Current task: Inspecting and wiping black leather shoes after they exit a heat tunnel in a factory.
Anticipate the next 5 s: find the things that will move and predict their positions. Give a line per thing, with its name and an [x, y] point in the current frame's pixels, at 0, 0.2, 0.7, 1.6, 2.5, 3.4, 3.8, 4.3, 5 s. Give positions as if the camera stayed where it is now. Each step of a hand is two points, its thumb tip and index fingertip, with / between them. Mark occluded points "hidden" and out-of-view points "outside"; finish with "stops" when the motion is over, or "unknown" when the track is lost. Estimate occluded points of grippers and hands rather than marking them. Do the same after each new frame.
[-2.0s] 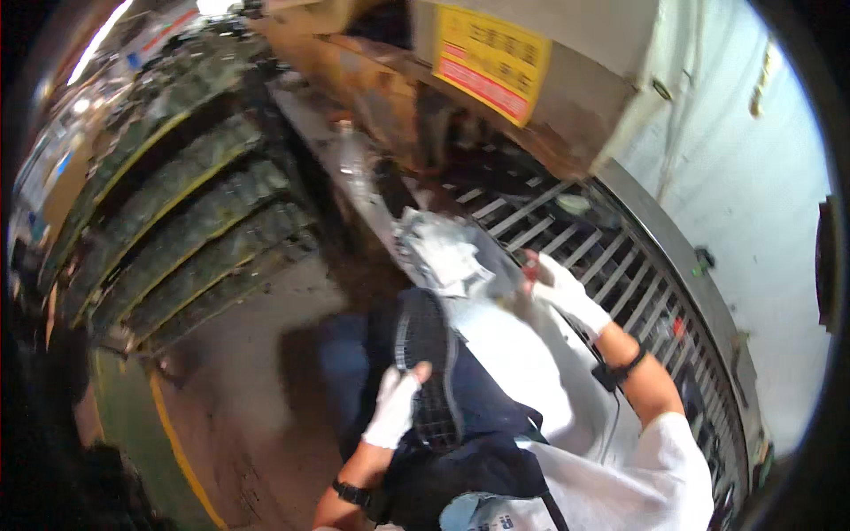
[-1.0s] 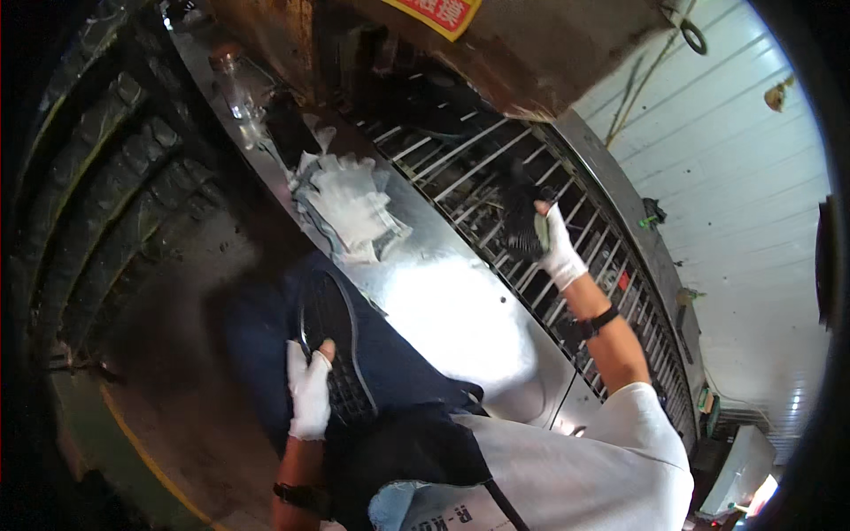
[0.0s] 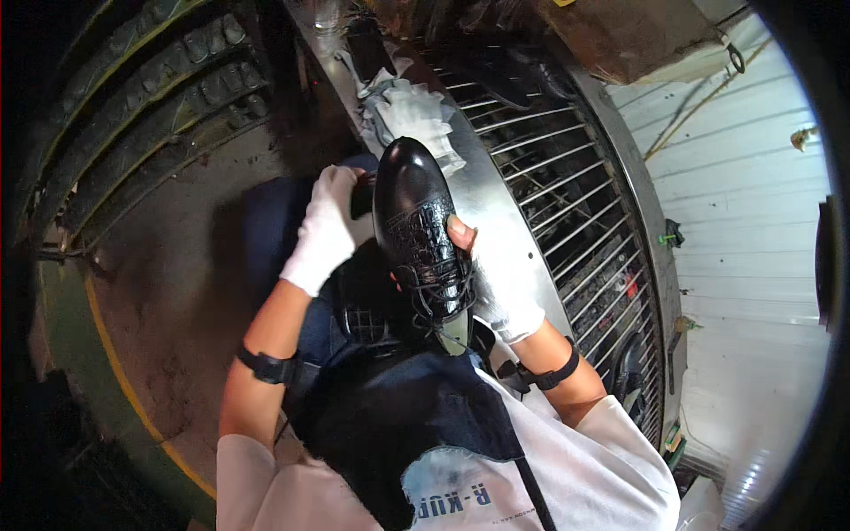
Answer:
black leather shoe on a green last: [422, 239] [402, 248] [322, 272] [331, 278] [397, 262] [375, 346] [347, 343] [302, 283] [338, 298]
black rubber sole: [364, 272] [321, 238] [289, 258] [286, 247] [352, 260] [359, 353] [341, 339] [372, 252] [365, 285]
left hand: [377, 202]/[358, 176] [286, 170]/[300, 160] [255, 170]/[317, 148] [359, 298]/[324, 191] [363, 231]/[359, 187] [327, 280]/[361, 304] [309, 267]/[347, 293] [261, 207]/[318, 194] [252, 251]/[339, 236]
right hand: [470, 211]/[436, 231] [438, 213]/[406, 237] [376, 243]/[348, 258] [382, 269]/[363, 302] [409, 288]/[387, 217] [399, 400]/[391, 302] [386, 355]/[375, 296] [342, 442]/[338, 384] [378, 311]/[376, 315]

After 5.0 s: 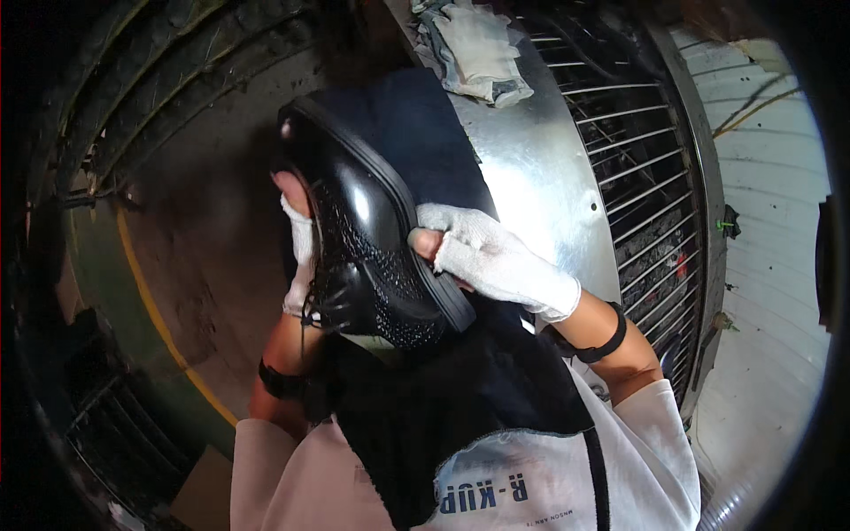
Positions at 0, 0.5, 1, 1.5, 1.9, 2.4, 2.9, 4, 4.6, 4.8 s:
black leather shoe on a green last: [365, 239] [327, 224] [286, 295] [360, 235] [381, 148] [316, 146] [283, 124] [675, 233] [678, 250] [678, 250]
black rubber sole: [409, 219] [335, 131] [330, 264] [381, 265] [355, 145] [390, 140] [364, 105] hidden hidden hidden
left hand: [273, 171]/[382, 158] [282, 224]/[295, 167] [309, 69]/[358, 117] [342, 139]/[322, 92] [363, 179]/[372, 171] [320, 172]/[334, 140] [299, 227]/[317, 174] [408, 168]/[414, 176] stops
right hand: [421, 253]/[418, 257] [331, 250]/[348, 106] [412, 159]/[360, 176] [446, 190]/[430, 183] [421, 143]/[417, 135] [402, 168]/[391, 103] [388, 162]/[376, 110] [642, 185]/[646, 195] [579, 141]/[588, 125] [566, 81]/[570, 78]

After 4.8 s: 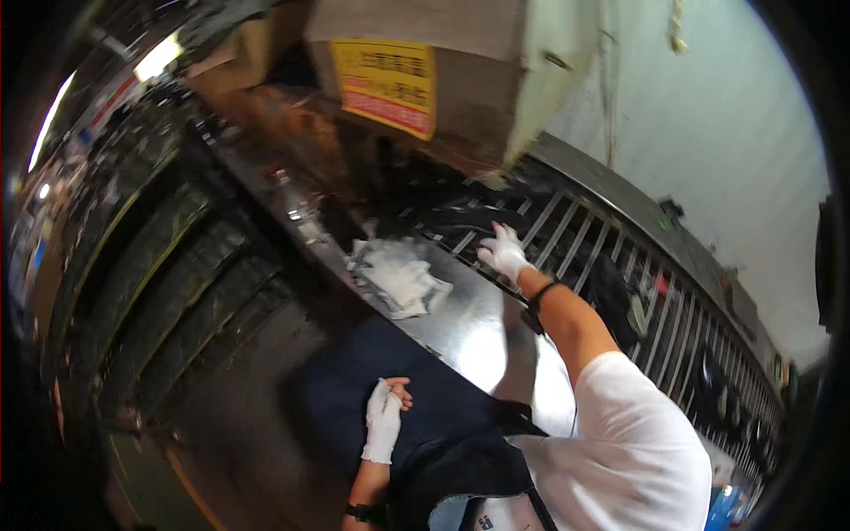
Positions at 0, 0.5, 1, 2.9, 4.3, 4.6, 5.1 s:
black leather shoe on a green last: [507, 188] [507, 188] hidden [515, 205] [402, 391] [395, 411] [415, 376]
black rubber sole: [465, 219] [476, 307] [404, 382] [391, 386] [393, 430] [394, 366] [357, 387]
left hand: [391, 387]/[400, 386] [427, 371]/[431, 353] [402, 384]/[390, 368] [388, 397]/[383, 384] [340, 365]/[343, 342] [322, 375]/[351, 342] [308, 339]/[324, 324]
right hand: [468, 252]/[472, 245] [478, 249]/[488, 275] [530, 227]/[529, 203] [527, 220]/[513, 186] [460, 420]/[432, 360] [417, 384]/[408, 407] [431, 345]/[418, 367]

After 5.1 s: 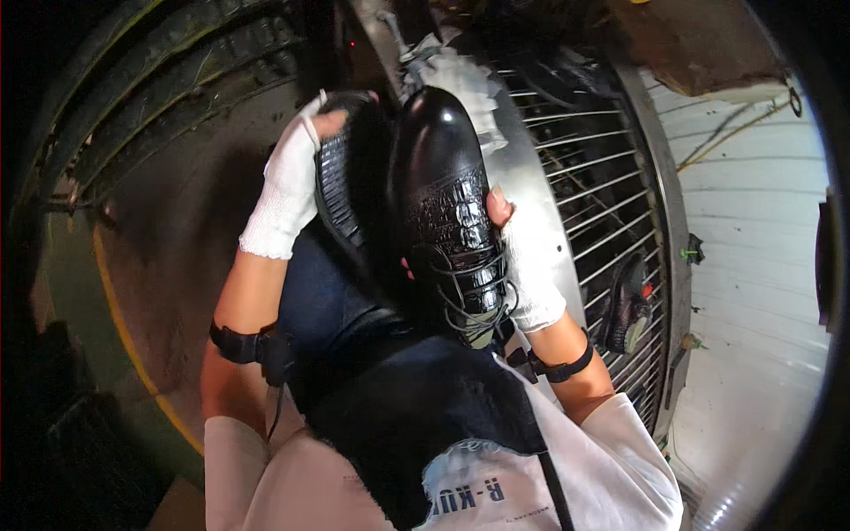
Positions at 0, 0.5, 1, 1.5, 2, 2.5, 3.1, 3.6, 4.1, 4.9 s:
black leather shoe on a green last: [448, 216] [377, 235] [383, 246] [374, 265] [332, 267] [460, 239] [466, 257] [439, 232] [414, 299] [429, 362]
black rubber sole: [351, 192] [309, 201] [319, 175] [302, 214] [343, 198] [380, 224] [374, 227] [384, 232] [363, 290] [387, 366]
left hand: [330, 101]/[354, 97] [287, 114]/[357, 97] [345, 209]/[368, 117] [383, 282]/[343, 151] [273, 306]/[209, 167] [404, 225]/[382, 154] [379, 247]/[370, 163] [383, 214]/[392, 173] [380, 369]/[365, 229] [382, 309]/[393, 319]
right hand: [490, 190]/[443, 207] [417, 214]/[385, 221] [425, 225]/[386, 240] [416, 251]/[390, 280] [446, 259]/[424, 265] [458, 265]/[454, 178] [480, 265]/[483, 217] [434, 276]/[424, 187] [399, 350]/[399, 246] [417, 416]/[416, 313]

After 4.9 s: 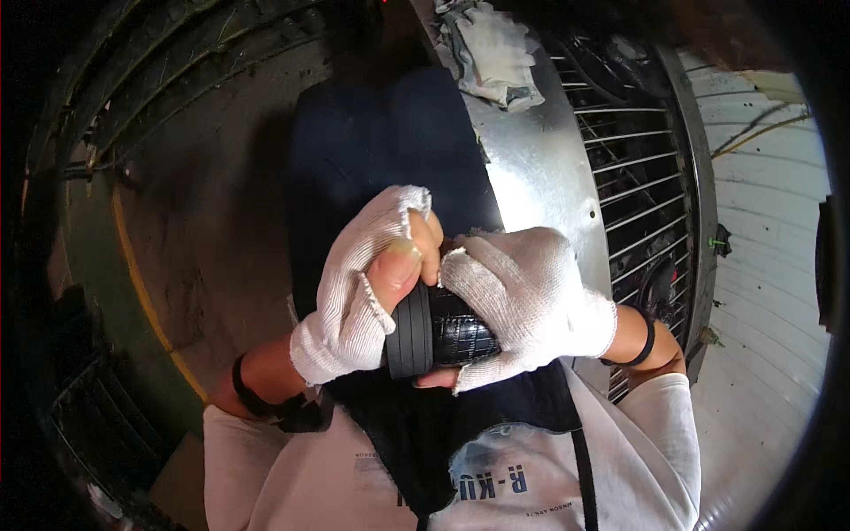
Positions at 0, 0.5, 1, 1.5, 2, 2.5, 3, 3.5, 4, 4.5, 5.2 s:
black leather shoe on a green last: [461, 329] [428, 262] [339, 242] [383, 220] [363, 211] [345, 236] [423, 245] [392, 158] [389, 133] [331, 116] [415, 105]
black rubber sole: [410, 332] [392, 370] [410, 213] [420, 205] [347, 85] [286, 243] [396, 284] [350, 147] [344, 121] [377, 108] [363, 109]
left hand: [412, 261]/[421, 276] [258, 152]/[333, 130] [267, 160]/[356, 138] [270, 150]/[382, 147] [315, 211]/[269, 153] [257, 85]/[323, 61] [376, 166]/[350, 123] [353, 183]/[366, 168] [372, 160]/[340, 130] [286, 177]/[320, 141] [363, 173]/[329, 102]
right hand: [440, 391]/[447, 270] [508, 184]/[390, 192] [455, 239]/[440, 230] [428, 248]/[418, 241] [368, 234]/[389, 102] [404, 157]/[348, 165] [455, 228]/[437, 213] [424, 148]/[404, 150] [430, 146]/[415, 140] [412, 143]/[399, 121] [486, 84]/[443, 74]

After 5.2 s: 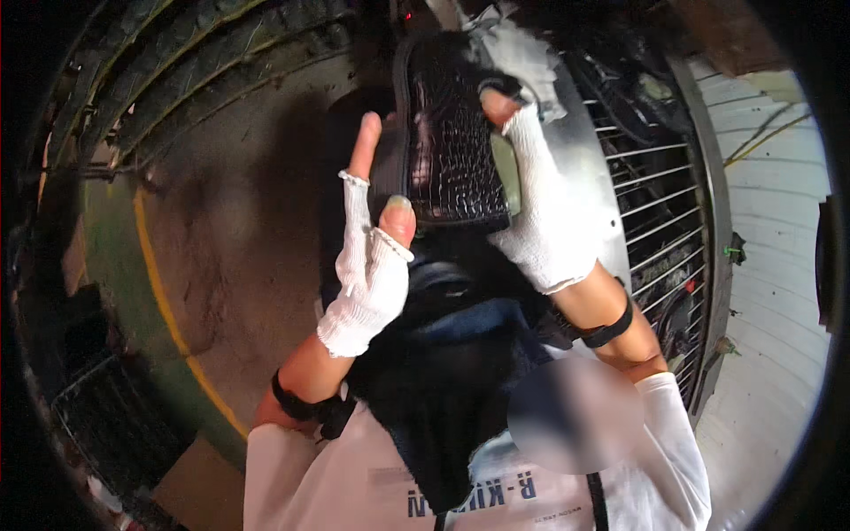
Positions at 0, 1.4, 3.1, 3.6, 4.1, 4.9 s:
black leather shoe on a green last: [454, 139] [681, 312] stops
black leather shoe on a green last: [651, 90] [651, 90] [458, 206] [474, 207] [493, 195] [457, 204]
black rubber sole: [614, 104] [550, 138] [414, 247] [416, 227] [413, 192] [394, 173]
left hand: [399, 203]/[360, 131] [491, 186]/[494, 169] [421, 125]/[440, 107] [419, 134]/[407, 114] [397, 127]/[404, 105] [367, 62]/[447, 53]
right hand: [513, 116]/[469, 104] [614, 104]/[598, 129] [541, 223]/[497, 217] [523, 194]/[495, 204] [543, 167]/[480, 187] [502, 177]/[451, 182]

